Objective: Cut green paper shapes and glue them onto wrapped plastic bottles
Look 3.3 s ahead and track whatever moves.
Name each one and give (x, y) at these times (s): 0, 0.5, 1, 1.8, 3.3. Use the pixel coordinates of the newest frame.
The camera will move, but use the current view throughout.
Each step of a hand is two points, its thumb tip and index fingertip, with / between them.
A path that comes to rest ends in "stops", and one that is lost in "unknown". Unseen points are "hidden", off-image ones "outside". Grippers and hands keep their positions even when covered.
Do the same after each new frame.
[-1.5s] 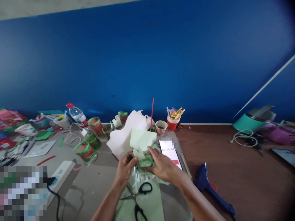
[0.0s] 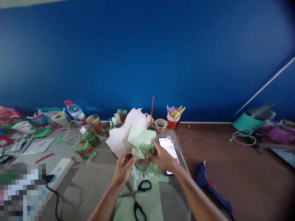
cut plastic bottle wrapped in brown paper with green trim: (144, 158) (144, 166) (144, 167) (146, 163) (138, 151)
small pale green paper cutout: (138, 153) (137, 153) (138, 153) (126, 150) (131, 160)
left hand: (137, 156)/(137, 157) (136, 157)/(137, 157) (136, 156)/(136, 156) (127, 153)/(127, 150) (132, 161)/(132, 162)
right hand: (146, 156)/(150, 139) (145, 157)/(148, 144) (144, 159)/(146, 146) (155, 154)/(145, 146) (144, 155)/(144, 144)

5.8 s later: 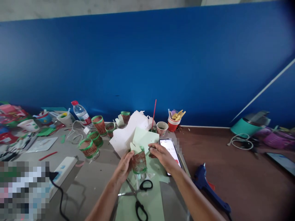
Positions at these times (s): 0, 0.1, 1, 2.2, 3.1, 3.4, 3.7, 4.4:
cut plastic bottle wrapped in brown paper with green trim: hidden hidden (145, 166) (137, 152) (143, 154) (143, 155) (141, 153) (139, 151)
blue hot glue gun: (206, 186) (206, 186) (206, 186) (206, 186) (202, 180) (212, 170) (188, 173) (158, 172)
right hand: (149, 148)/(147, 147) (149, 148)/(147, 145) (146, 143)/(146, 146) (150, 149)/(150, 147) (208, 192)/(204, 180) (210, 183)/(206, 170) (181, 181)/(173, 161) (153, 181)/(153, 178)

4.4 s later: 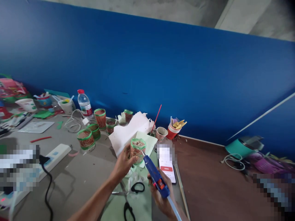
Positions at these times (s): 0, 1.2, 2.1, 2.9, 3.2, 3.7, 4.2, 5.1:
blue hot glue gun: (155, 175) (154, 173) (157, 171) (154, 175) (156, 174) (159, 171) (159, 174) (159, 185)
right hand: (149, 183)/(148, 180) (148, 178)/(151, 182) (150, 177)/(153, 182) (147, 181)/(150, 185) (148, 179)/(151, 184) (150, 176)/(153, 183) unknown

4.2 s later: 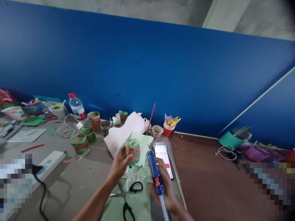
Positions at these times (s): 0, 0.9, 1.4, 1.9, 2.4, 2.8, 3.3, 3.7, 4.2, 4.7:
small pale green paper cutout: hidden hidden hidden hidden hidden hidden hidden (146, 154) (151, 145) (147, 148)
blue hot glue gun: (151, 172) (148, 184) (189, 187) (179, 187) (191, 182) stops

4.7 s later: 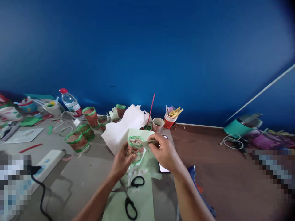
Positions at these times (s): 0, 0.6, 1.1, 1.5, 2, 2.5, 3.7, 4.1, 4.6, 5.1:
small pale green paper cutout: (147, 143) (142, 146) (141, 147) (141, 147) (138, 143) stops
right hand: (151, 144)/(148, 144) (149, 148)/(141, 141) (149, 150)/(141, 143) (150, 149)/(141, 144) (150, 145)/(150, 128) (147, 147)/(143, 136) (146, 148)/(142, 141) (146, 147)/(142, 141) (146, 147)/(143, 140) (149, 142)/(149, 128)

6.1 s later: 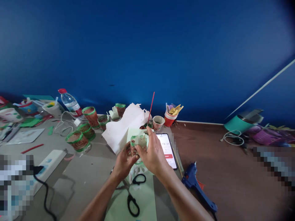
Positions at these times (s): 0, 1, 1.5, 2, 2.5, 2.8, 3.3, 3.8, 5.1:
cut plastic bottle wrapped in brown paper with green trim: (138, 148) (135, 148) (134, 147) (127, 142) (126, 144) (134, 144) (136, 145) (130, 141) (96, 112)
small pale green paper cutout: (142, 141) (135, 138) (133, 138) (126, 135) (137, 134) (139, 125) (133, 127) (126, 124) (89, 97)
left hand: (138, 155)/(135, 141) (134, 151)/(135, 139) (131, 151)/(131, 138) (126, 147)/(121, 137) (128, 151)/(111, 136) (125, 149)/(120, 137) (131, 154)/(133, 139) (126, 146)/(129, 137) (97, 115)/(93, 111)
right hand: (138, 145)/(145, 126) (163, 131)/(161, 126) (160, 134)/(162, 128) (151, 134)/(149, 130) (125, 155)/(129, 139) (142, 142)/(140, 135) (143, 140)/(139, 140) (148, 140)/(149, 136) (152, 138)/(149, 137)

